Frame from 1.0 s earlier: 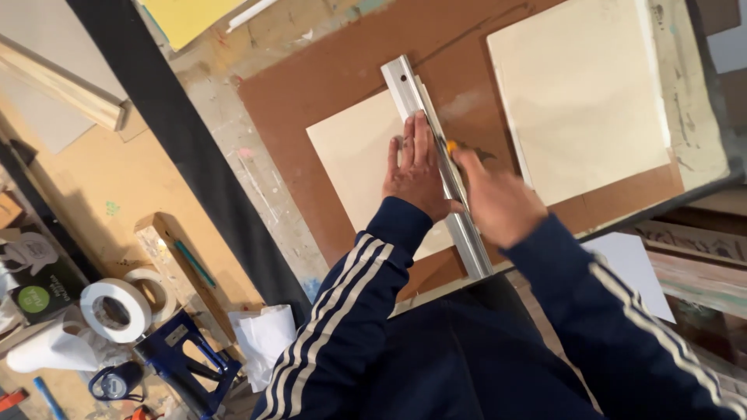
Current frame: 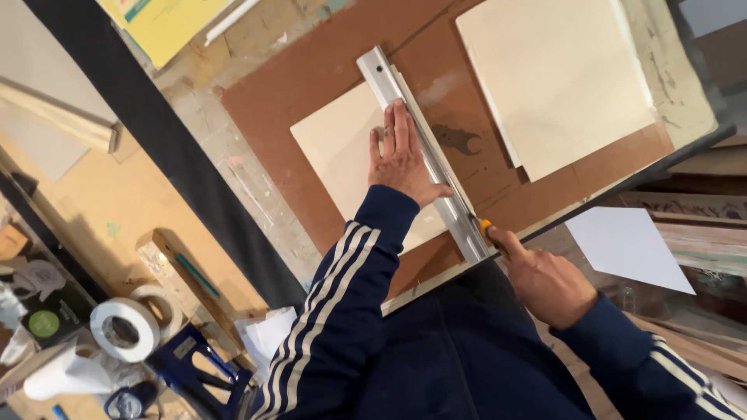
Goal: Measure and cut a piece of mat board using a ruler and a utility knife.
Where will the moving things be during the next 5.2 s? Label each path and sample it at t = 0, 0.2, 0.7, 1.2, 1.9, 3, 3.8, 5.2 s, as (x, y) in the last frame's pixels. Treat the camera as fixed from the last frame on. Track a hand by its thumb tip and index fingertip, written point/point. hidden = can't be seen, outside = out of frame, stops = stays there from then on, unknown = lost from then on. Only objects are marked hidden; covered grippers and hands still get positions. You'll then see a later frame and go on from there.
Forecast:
yellow and black utility knife: (493, 233) (511, 233) (419, 106) (403, 87) (465, 169) (454, 168) (491, 142) (402, 81)
thin cream mat board strip: (435, 145) (435, 145) (435, 145) (435, 145) (435, 145) (419, 128) (434, 117) hidden
right hand: (510, 263)/(500, 224) (519, 261)/(521, 216) (427, 130)/(422, 90) (412, 109)/(405, 75) (465, 188)/(486, 174) (454, 186)/(478, 173) (485, 164)/(498, 154) (414, 107)/(411, 80)

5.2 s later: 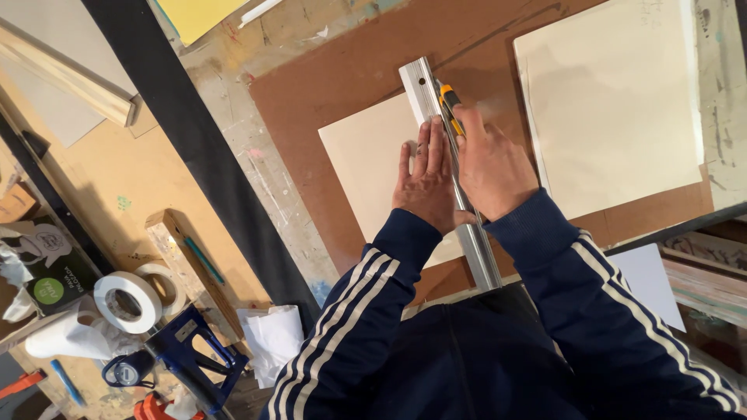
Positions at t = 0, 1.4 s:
yellow and black utility knife: (452, 110) (479, 178)
left hand: (480, 222)/(442, 132) (443, 200)/(447, 188)
right hand: (459, 138)/(461, 110) (460, 208)/(466, 195)

